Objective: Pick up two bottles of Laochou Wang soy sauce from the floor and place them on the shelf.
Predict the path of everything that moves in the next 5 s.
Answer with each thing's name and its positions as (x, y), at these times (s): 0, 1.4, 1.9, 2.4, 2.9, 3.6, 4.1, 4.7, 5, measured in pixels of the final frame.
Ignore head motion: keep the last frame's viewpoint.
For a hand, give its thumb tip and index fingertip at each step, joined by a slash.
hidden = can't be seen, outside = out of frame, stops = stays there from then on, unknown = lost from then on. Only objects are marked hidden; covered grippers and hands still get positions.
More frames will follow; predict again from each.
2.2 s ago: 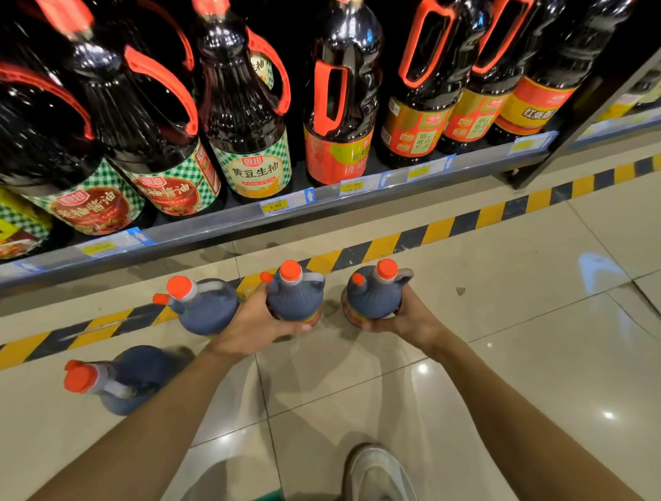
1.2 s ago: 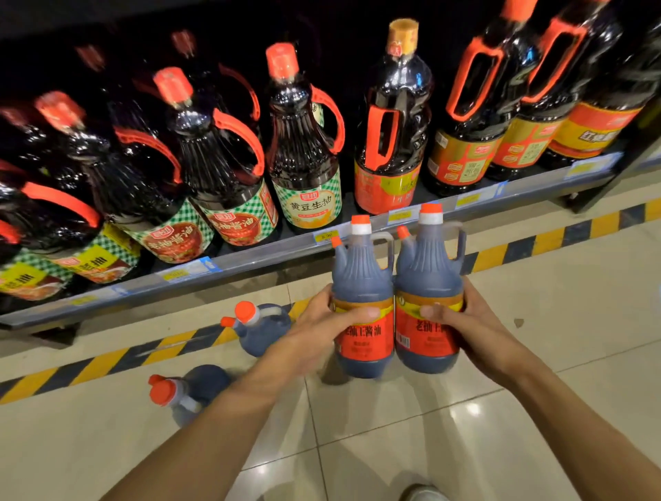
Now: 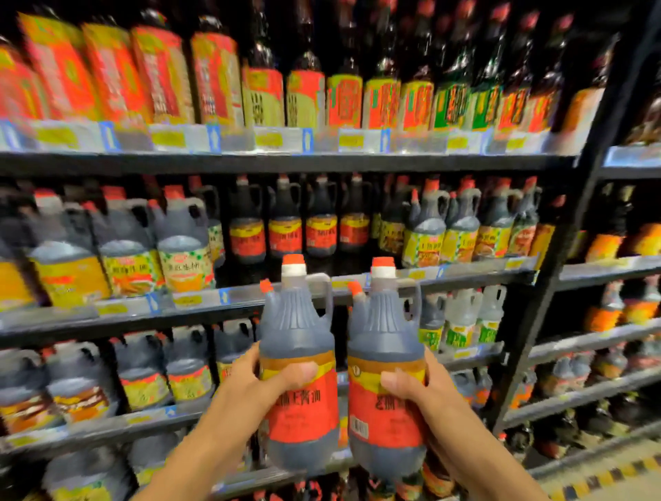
red-label Laochou Wang soy sauce bottle: (299, 377) (250, 274) (252, 248) (257, 235) (258, 239) (256, 237) (256, 236) (252, 232) (252, 233)
red-label Laochou Wang soy sauce bottle: (385, 379) (304, 273) (302, 243) (302, 233) (301, 236) (298, 234) (299, 233) (297, 228) (297, 228)
left hand: (313, 378)/(304, 345) (263, 262)/(259, 269) (265, 235)/(262, 244) (270, 229)/(261, 228) (273, 242)/(258, 230) (272, 253)/(244, 259) (273, 247)/(243, 256) (267, 247)/(240, 247) (265, 249)/(240, 248)
right hand: (377, 388)/(378, 340) (293, 266)/(307, 268) (290, 234)/(296, 237) (295, 229)/(297, 223) (295, 246)/(295, 223) (292, 245)/(306, 244) (286, 247)/(313, 235) (286, 243)/(306, 229) (287, 245)/(306, 230)

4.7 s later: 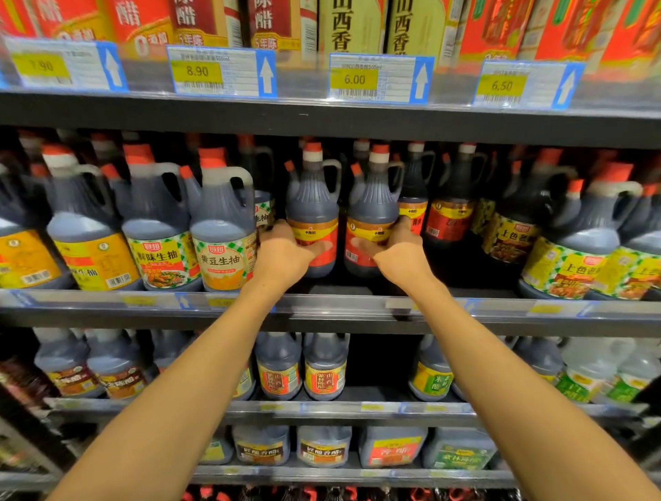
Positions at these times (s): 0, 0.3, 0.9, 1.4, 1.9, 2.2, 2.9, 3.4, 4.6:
left hand: (329, 241)/(296, 234) (327, 242)/(296, 235) (325, 243)/(293, 237) (307, 260)/(283, 246) (276, 328)/(258, 271) (268, 388)/(245, 307) outside/(155, 491) outside outside
right hand: (355, 239)/(384, 220) (356, 241)/(383, 221) (355, 242)/(382, 225) (365, 252)/(396, 263) (371, 313)/(403, 267) (402, 376)/(431, 306) outside/(334, 438) outside outside

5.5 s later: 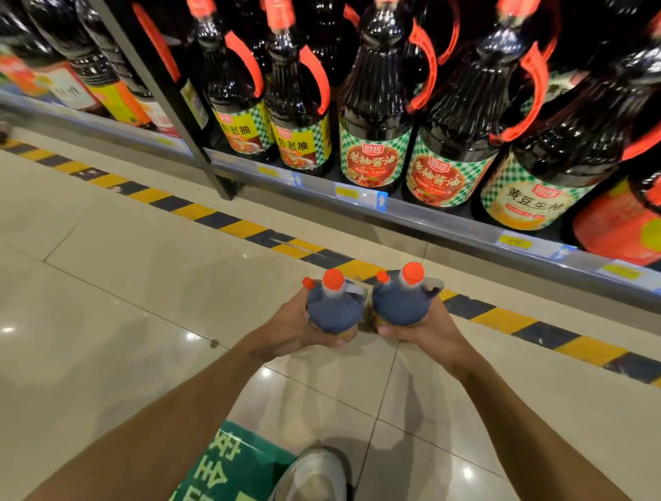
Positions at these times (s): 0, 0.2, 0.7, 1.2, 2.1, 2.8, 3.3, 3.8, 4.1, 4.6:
red-label Laochou Wang soy sauce bottle: (335, 307) (336, 292) (332, 299) (322, 194) hidden hidden hidden hidden hidden hidden
red-label Laochou Wang soy sauce bottle: (402, 300) (399, 292) (391, 295) (480, 161) hidden hidden hidden hidden hidden hidden
left hand: (345, 340)/(329, 289) (346, 328)/(340, 276) (347, 316)/(340, 282) (347, 215)/(338, 175) unknown
right hand: (383, 334)/(396, 292) (378, 320)/(400, 280) (376, 305)/(400, 281) (435, 201)/(470, 177) unknown

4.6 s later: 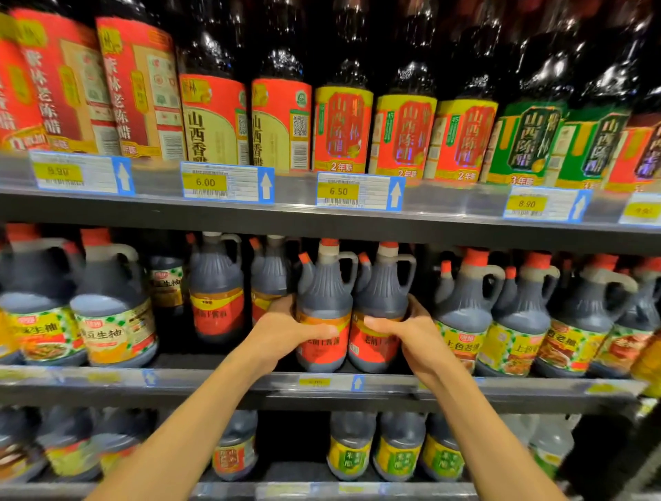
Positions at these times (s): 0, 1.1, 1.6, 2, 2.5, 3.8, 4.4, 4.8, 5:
red-label Laochou Wang soy sauce bottle: (324, 310) (327, 303) (328, 295) (326, 291) (324, 288) stops
red-label Laochou Wang soy sauce bottle: (379, 312) (380, 301) (379, 297) (378, 293) (374, 291) (375, 288) stops
left hand: (337, 333)/(319, 297) (344, 326)/(306, 327) (346, 320)/(315, 307) (341, 316)/(312, 306) (339, 311)/(301, 294) (331, 309)/(296, 271) stops
right hand: (362, 327)/(377, 295) (363, 316)/(401, 302) (371, 316)/(405, 298) (369, 317)/(395, 299) (366, 312)/(395, 298) (374, 313)/(402, 279) (368, 306)/(401, 280) stops

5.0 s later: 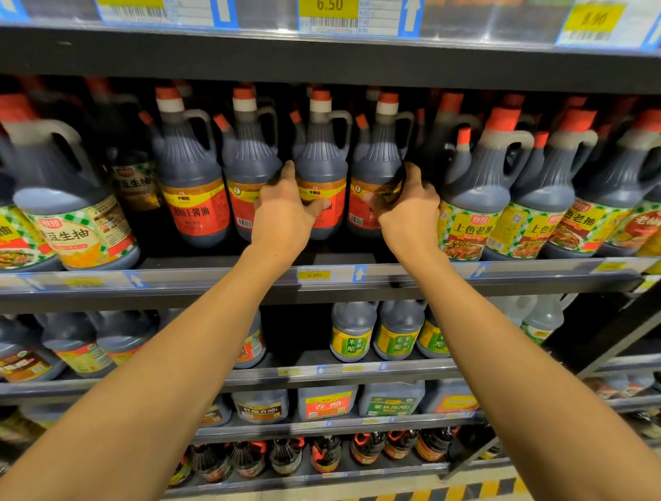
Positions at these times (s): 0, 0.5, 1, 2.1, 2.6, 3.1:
left hand: (325, 199)/(285, 161) (325, 197)/(287, 163) (334, 200)/(283, 158) (273, 189)/(215, 152) (270, 186)/(218, 144) (277, 188)/(223, 151)
right hand: (371, 197)/(405, 165) (371, 196)/(406, 164) (380, 203)/(408, 165) (359, 208)/(389, 175) (372, 209)/(392, 175) (376, 210)/(404, 171)

